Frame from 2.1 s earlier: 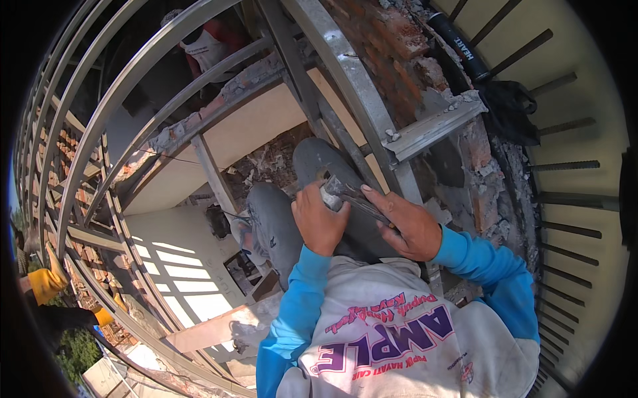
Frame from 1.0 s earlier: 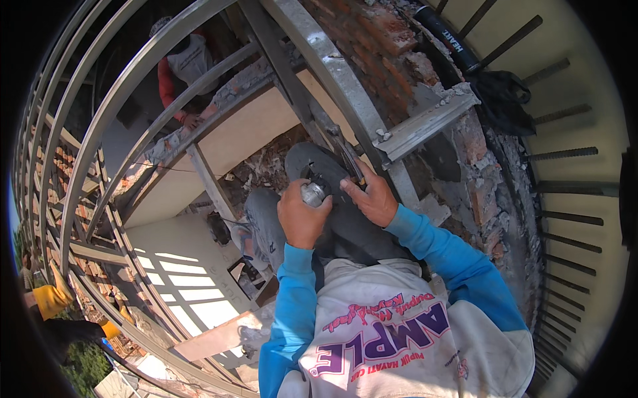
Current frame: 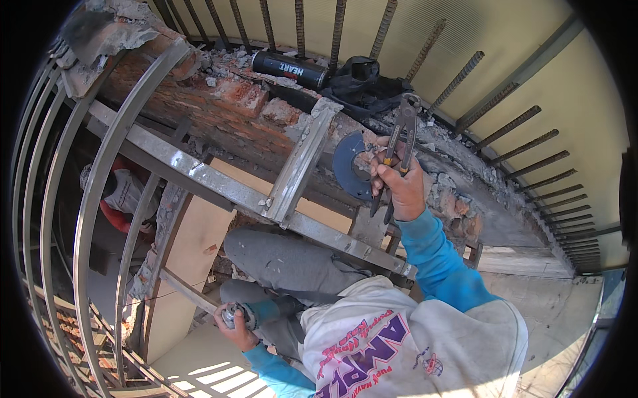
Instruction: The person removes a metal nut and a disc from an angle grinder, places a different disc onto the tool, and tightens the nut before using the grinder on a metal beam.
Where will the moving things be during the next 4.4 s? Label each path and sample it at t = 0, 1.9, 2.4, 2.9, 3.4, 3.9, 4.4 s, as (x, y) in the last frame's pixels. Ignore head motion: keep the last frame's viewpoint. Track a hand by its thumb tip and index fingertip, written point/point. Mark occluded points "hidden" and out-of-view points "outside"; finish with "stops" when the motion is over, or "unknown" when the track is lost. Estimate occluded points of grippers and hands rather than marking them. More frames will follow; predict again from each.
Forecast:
teal angle grinder: (255, 313) (265, 304) (265, 306) (264, 311) (264, 312) (263, 333) (263, 342)
metal pliers: (398, 151) (438, 137) (455, 151) (455, 151) (455, 151) hidden hidden
worn blue-gray disc: (353, 165) (409, 127) hidden hidden hidden hidden hidden
small metal nut: hidden hidden (408, 107) (391, 114) (360, 189) (331, 252) hidden
left hand: (237, 310)/(228, 305) (254, 309)/(231, 295) (255, 310)/(233, 296) (236, 316)/(231, 308) (224, 322)/(229, 312) (229, 351)/(236, 342) (231, 362)/(237, 355)
right hand: (380, 165)/(379, 141) (440, 149)/(444, 134) (395, 102)/(392, 97) (380, 113)/(376, 108) (336, 275)/(328, 276) (337, 256)/(328, 252) (340, 262)/(338, 257)

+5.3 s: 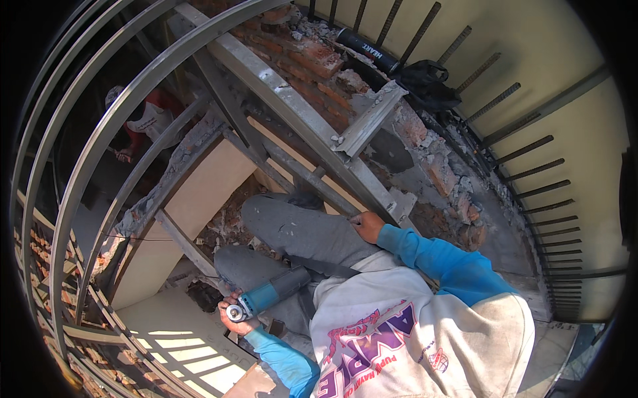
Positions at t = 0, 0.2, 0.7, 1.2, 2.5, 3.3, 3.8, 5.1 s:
left hand: (222, 311)/(228, 309) (221, 312)/(228, 308) (222, 313)/(228, 307) (223, 312)/(230, 307) (226, 307)/(233, 300) (226, 307)/(234, 299) (228, 301)/(234, 295) (228, 298)/(235, 292)
right hand: (354, 229)/(348, 225) (364, 239)/(354, 229) (353, 233)/(346, 220) (342, 224)/(336, 216) unknown

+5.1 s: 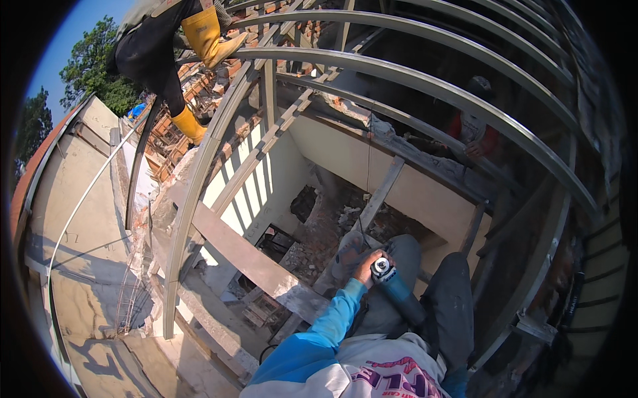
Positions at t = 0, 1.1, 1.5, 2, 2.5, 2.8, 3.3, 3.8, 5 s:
teal angle grinder: (396, 288) (393, 289) (422, 293) (454, 297) (452, 300) (470, 295) (483, 312) stops
small metal nut: hidden (455, 363) (470, 322) (465, 289) (467, 284) (483, 292) (499, 309) (499, 300) (501, 299)
left hand: (379, 252)/(385, 258) (374, 251)/(379, 259) (413, 255)/(416, 262) (465, 270)/(465, 274) (466, 272)/(467, 263) (482, 266)/(482, 257) (496, 297)/(498, 283) (500, 290)/(498, 280) (505, 285)/(501, 283)

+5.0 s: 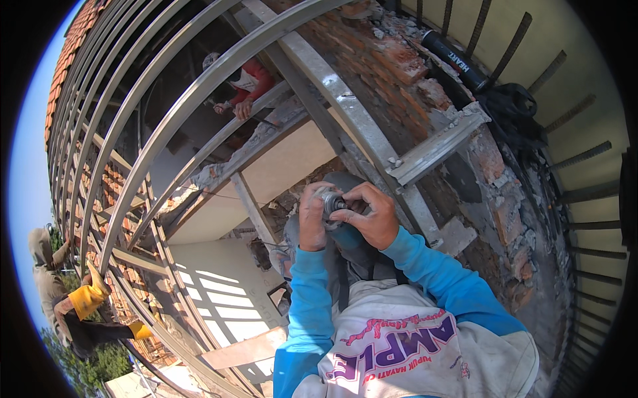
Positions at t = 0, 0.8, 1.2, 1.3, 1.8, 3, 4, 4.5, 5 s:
teal angle grinder: (342, 232) (361, 222) (365, 221) (363, 221) (348, 224) (353, 223) stops
small metal nut: (339, 204) (381, 205) (384, 205) (383, 205) (356, 205) hidden hidden hidden hidden
left hand: (317, 198)/(330, 186) (359, 202)/(356, 193) (361, 201)/(359, 193) (359, 202)/(357, 193) (355, 213)/(340, 196) (327, 180)/(348, 178) (338, 177)/(355, 177) (333, 178)/(352, 178) (328, 180)/(348, 179)
right hand: (336, 218)/(348, 199) (382, 218)/(380, 196) (383, 216)/(384, 196) (382, 216)/(383, 197) (356, 216)/(362, 202) (514, 126)/(512, 121) (505, 115)/(503, 107) (506, 114)/(505, 108) (513, 119)/(515, 117)

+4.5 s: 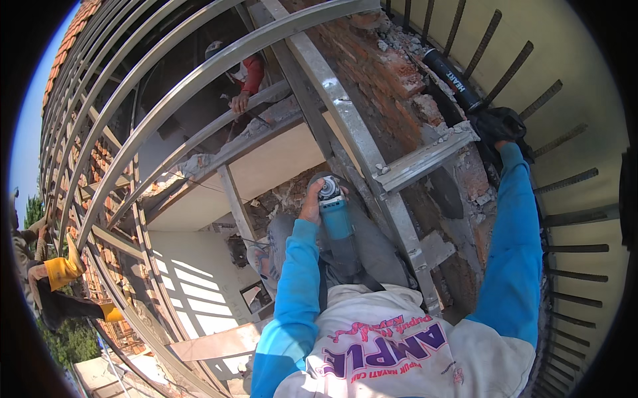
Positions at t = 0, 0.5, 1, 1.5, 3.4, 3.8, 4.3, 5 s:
black bag: (499, 126) (497, 130) (529, 127) (529, 127) (501, 135) (499, 132) stops
right hand: (496, 137)/(496, 131) (502, 142)/(504, 140) (413, 384)/(402, 370) (401, 342)/(410, 331) (522, 148)/(521, 146) (496, 142)/(495, 134) (498, 138)/(499, 130) (518, 135)/(523, 133)

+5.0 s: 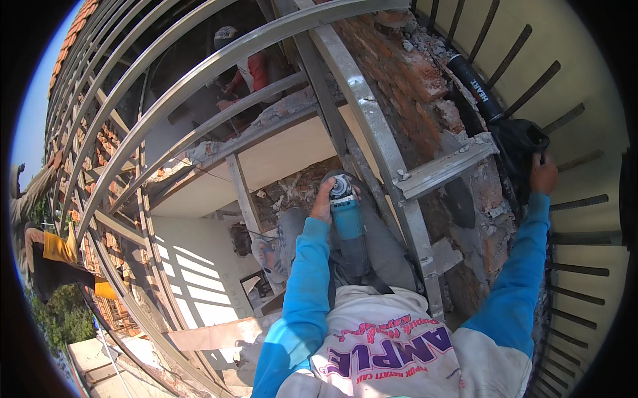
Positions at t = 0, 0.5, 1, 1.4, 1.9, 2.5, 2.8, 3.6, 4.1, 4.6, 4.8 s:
dark gray cutting disc: (534, 149) (528, 186) (333, 187) (339, 187) (343, 186) (345, 186) (342, 187) (343, 185) (336, 184) (339, 182) (334, 184)
black bag: (516, 142) (521, 155) (521, 155) (521, 155) (521, 155) (521, 155) (521, 155) (521, 155) (521, 147) (523, 148) (517, 142)
left hand: (330, 177)/(350, 179) (330, 177)/(350, 179) (309, 184)/(328, 180) (301, 190)/(320, 178) (310, 192)/(331, 181) (335, 187)/(341, 182) (336, 189)/(338, 181) (330, 190)/(337, 180) (313, 184)/(327, 175) (310, 181)/(326, 173) (307, 183)/(322, 174)
right hand: (536, 152)/(541, 150) (543, 199)/(539, 199) (358, 192)/(355, 196) (362, 192)/(360, 196) (364, 189)/(364, 196) (364, 185)/(366, 193) (353, 182)/(360, 189) (372, 226)/(373, 219) (528, 168)/(528, 163) (514, 161)/(514, 155) (509, 165)/(513, 169)

